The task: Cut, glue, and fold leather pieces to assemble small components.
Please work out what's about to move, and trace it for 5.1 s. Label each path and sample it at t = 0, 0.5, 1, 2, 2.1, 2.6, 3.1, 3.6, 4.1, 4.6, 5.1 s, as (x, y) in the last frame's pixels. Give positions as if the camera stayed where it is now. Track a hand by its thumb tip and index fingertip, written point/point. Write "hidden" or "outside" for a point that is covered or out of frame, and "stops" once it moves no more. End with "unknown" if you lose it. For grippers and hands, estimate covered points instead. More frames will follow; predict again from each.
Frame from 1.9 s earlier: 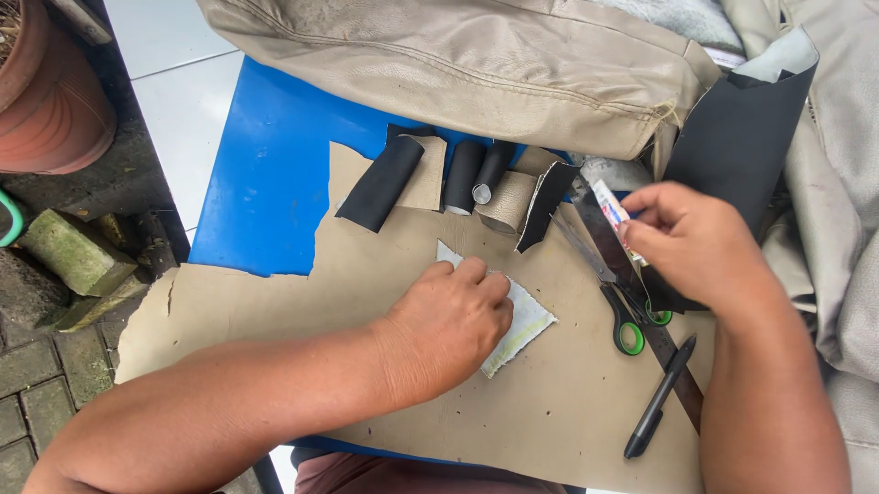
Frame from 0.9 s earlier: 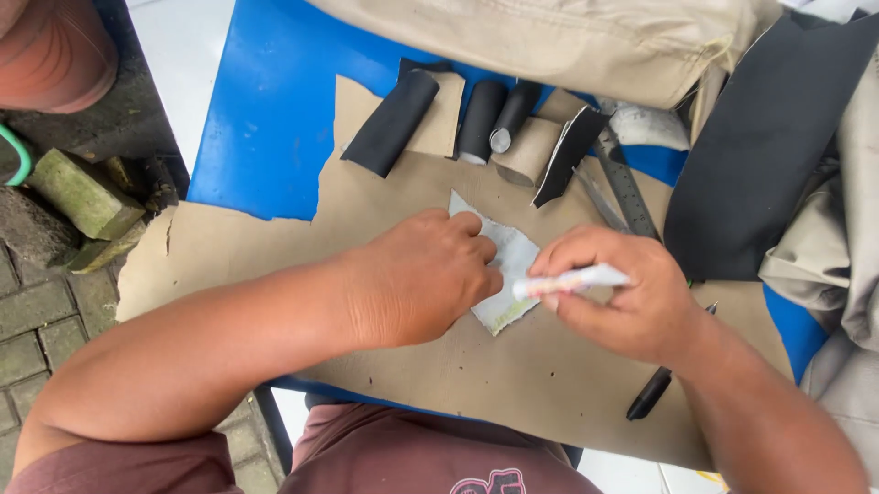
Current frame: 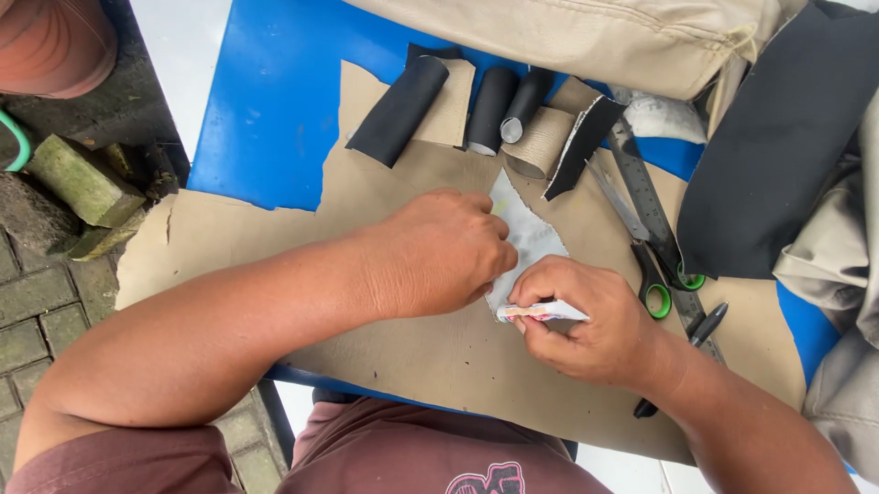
small white glue tube: (544, 312) (580, 284) (604, 270) (656, 204) (640, 202) (686, 210) stops
wide black leather piece with frayed white backing: (522, 247) (532, 242) (537, 245) (542, 247) (541, 243) (552, 256) (528, 257) (540, 247) (537, 247) (547, 243) (539, 245)
left hand: (481, 283)/(484, 267) (502, 280)/(499, 276) (498, 286)/(494, 289) (507, 275)/(500, 291) (496, 270)/(502, 278) (484, 267)/(494, 257) (490, 294)/(484, 277) (504, 255)/(469, 252) (503, 254)/(469, 250) (508, 248)/(523, 235) (498, 245)/(502, 240)
right hand: (514, 313)/(523, 305) (551, 298)/(561, 288) (566, 284)/(580, 271) (640, 228)/(668, 148) (628, 227)/(664, 146) (604, 260)/(575, 252) (564, 296)/(568, 291) (569, 268)/(596, 283) (565, 266)/(594, 281) (573, 261)/(545, 230) (574, 236)/(556, 226)

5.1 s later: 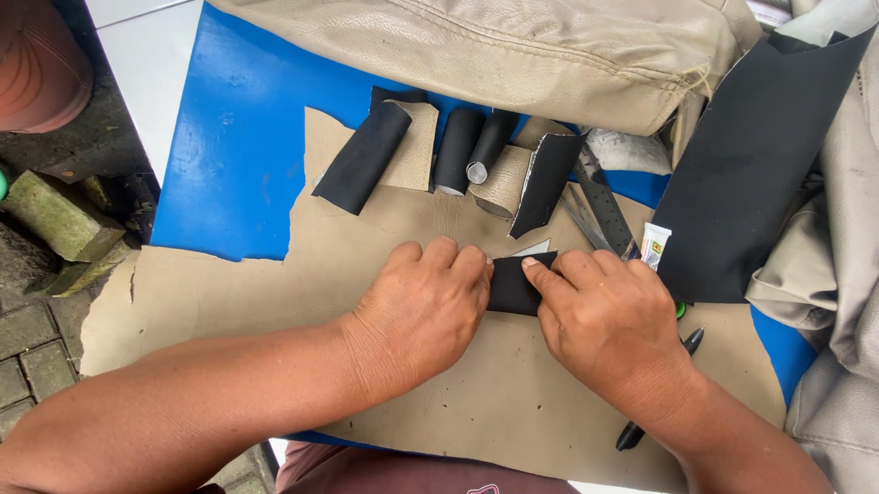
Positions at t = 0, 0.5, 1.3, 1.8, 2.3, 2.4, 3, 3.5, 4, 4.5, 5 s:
wide black leather piece with frayed white backing: (514, 283) (511, 282) (517, 285) (511, 277) (498, 269) (498, 269) (502, 278) (438, 144) (451, 158) (432, 169) (432, 169)
notched black leather piece with white backing: (545, 184) (545, 184) (545, 184) (545, 184) (545, 184) (545, 184) (545, 184) (545, 184) (545, 184) (553, 183) (512, 259)
left hand: (473, 285)/(477, 278) (473, 306)/(475, 284) (485, 285)/(498, 232) (488, 294)/(481, 297) (485, 313)/(471, 309) (476, 310)/(464, 304) (476, 277)/(488, 242) (420, 151)/(408, 120) (430, 170)/(404, 192) (496, 278)/(487, 279) (492, 251)/(484, 250)
right hand: (547, 273)/(530, 263) (541, 275)/(532, 278) (552, 274)/(542, 245) (520, 298)/(532, 310) (527, 299)/(533, 311) (549, 293)/(551, 306) (511, 273)/(514, 240) (539, 245)/(542, 208) (515, 241)/(550, 224) (529, 229)/(560, 161) (511, 295)/(525, 273)

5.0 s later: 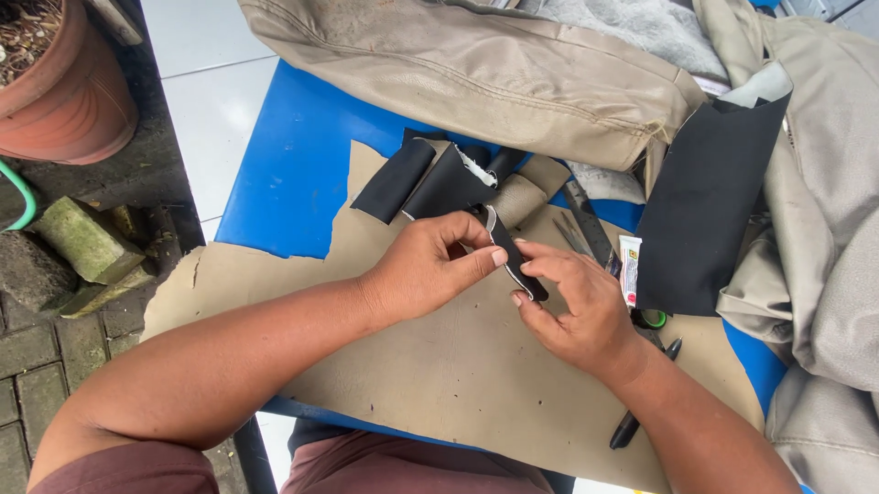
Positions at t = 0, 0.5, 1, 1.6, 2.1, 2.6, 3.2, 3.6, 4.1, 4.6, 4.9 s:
small white glue tube: (629, 269) (629, 269) (628, 272) (627, 275) (589, 253) (535, 263) (559, 258) (561, 256) (578, 273) (557, 323) (566, 283)
notched black leather piece with white backing: (512, 255) (517, 265) (529, 254) (517, 284) (525, 305) stops
left hand: (496, 255)/(488, 255) (492, 258)/(493, 257) (492, 278)/(498, 273) (485, 296)/(494, 277) (493, 335)/(497, 304) (490, 349)/(489, 312) (490, 348)/(489, 310) (488, 347)/(489, 309) (493, 339)/(488, 306) stops
right hand: (511, 291)/(522, 270) (542, 297)/(540, 283) (574, 248)/(574, 242) (625, 252)/(643, 265) (565, 271)/(572, 240) (515, 266)/(518, 252) (540, 267)/(534, 256) (543, 269)/(538, 257) (559, 292)/(551, 282) (540, 332)/(540, 332) (566, 312)/(558, 290)

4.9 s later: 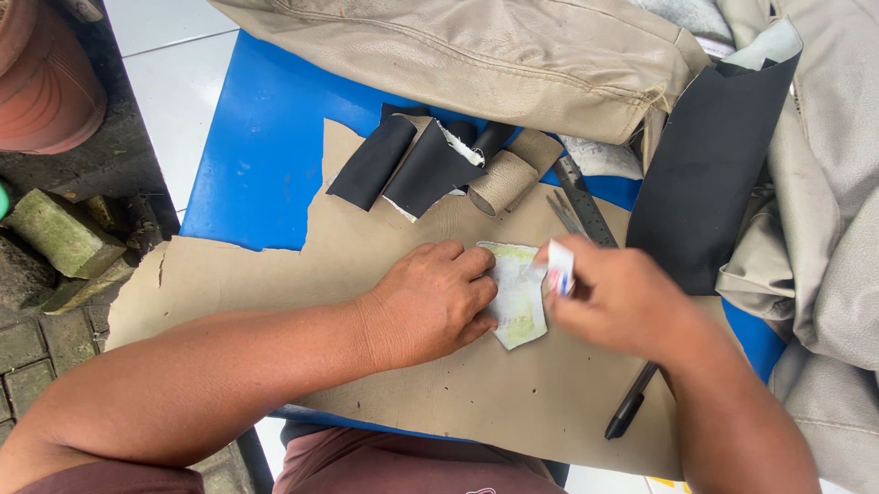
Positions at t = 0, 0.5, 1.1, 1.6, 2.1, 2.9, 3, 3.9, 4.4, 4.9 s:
small white glue tube: (560, 269) (608, 208) stops
notched black leather piece with white backing: (515, 294) (518, 289) (513, 270) (507, 261) (510, 263) (495, 265) (500, 253) (384, 120) (364, 134) (364, 134)
rolled black leather piece with pointed tip: (492, 139) (492, 139) (492, 139) (492, 139) (492, 139) (492, 139) (492, 139) (492, 139) (491, 145) (557, 207)
left hand: (487, 323)/(478, 296) (478, 297)/(467, 315) (486, 318)/(473, 306) (478, 282)/(462, 280) (485, 285)/(493, 254) (481, 255)/(479, 221) (488, 267)/(488, 220) (357, 143)/(357, 89) (492, 177)/(468, 152) (523, 204)/(526, 199)
right hand: (561, 299)/(552, 275) (584, 275)/(573, 245) (543, 285)/(549, 287) (535, 259)/(549, 275) (531, 261)/(526, 255) (508, 285)/(507, 259) (512, 274)/(507, 254) (533, 275)/(536, 238) (535, 268)/(534, 240) (571, 240)/(596, 185)

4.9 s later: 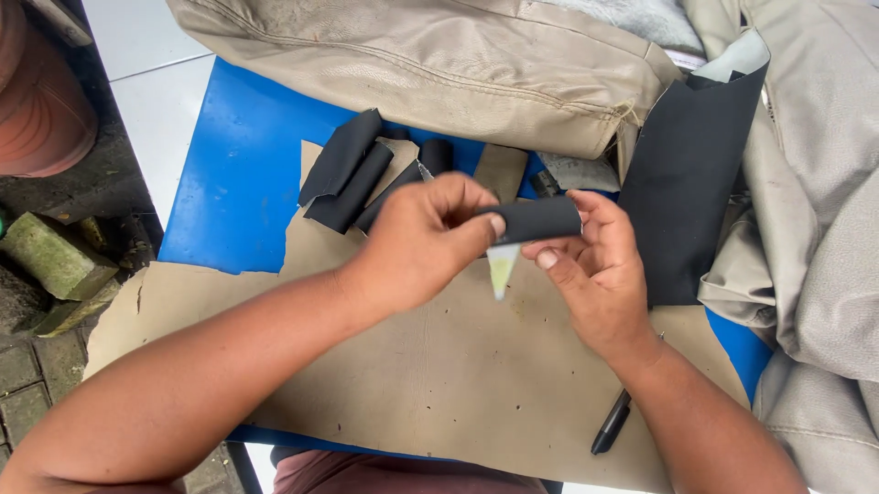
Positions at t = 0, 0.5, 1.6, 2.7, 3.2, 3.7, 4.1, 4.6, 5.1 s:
rolled black leather piece with pointed tip: (529, 222) (516, 253) (509, 292) (493, 291) (493, 291) (491, 293) (493, 293) (500, 289) (501, 290)
left hand: (492, 222)/(496, 216) (486, 257)/(491, 246) (475, 296)/(502, 262) (479, 289)/(453, 273) (484, 287)/(456, 272) (470, 278)/(457, 267) (467, 302)/(456, 293) (472, 285)/(466, 296) (474, 307)/(474, 294)
right hand: (544, 255)/(566, 200) (518, 290)/(539, 209) (563, 269)/(546, 222) (513, 310)/(515, 303) (504, 317)/(510, 314) (497, 332)/(499, 318) (501, 331)/(500, 318) (513, 326)/(513, 316) (530, 293)/(520, 281)

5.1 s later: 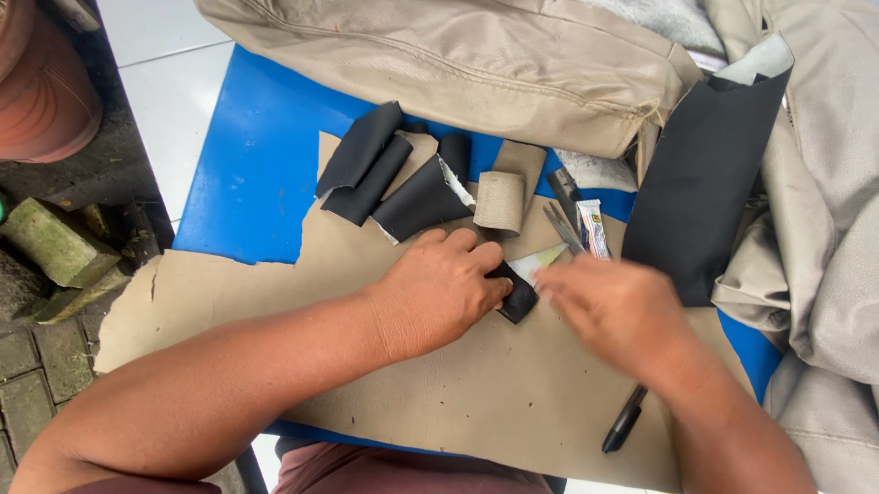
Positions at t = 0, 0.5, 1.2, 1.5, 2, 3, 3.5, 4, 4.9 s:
rolled black leather piece with pointed tip: (519, 288) (522, 289) (500, 296) (504, 284) (519, 287) (514, 315) (491, 324) (503, 305) (411, 147)
left hand: (491, 304)/(491, 291) (496, 304)/(492, 292) (488, 303)/(510, 279) (485, 302)/(508, 282) (491, 293)/(491, 275) (499, 312)/(508, 312) (488, 317)/(485, 309) (495, 299)/(486, 294) (414, 148)/(387, 121)
right hand: (548, 293)/(538, 280) (573, 262)/(570, 248) (513, 320)/(498, 305) (518, 329)/(493, 304) (515, 317)/(522, 271) (538, 320)/(532, 268) (545, 293)/(545, 254) (578, 267)/(597, 222) (524, 316)/(517, 264)

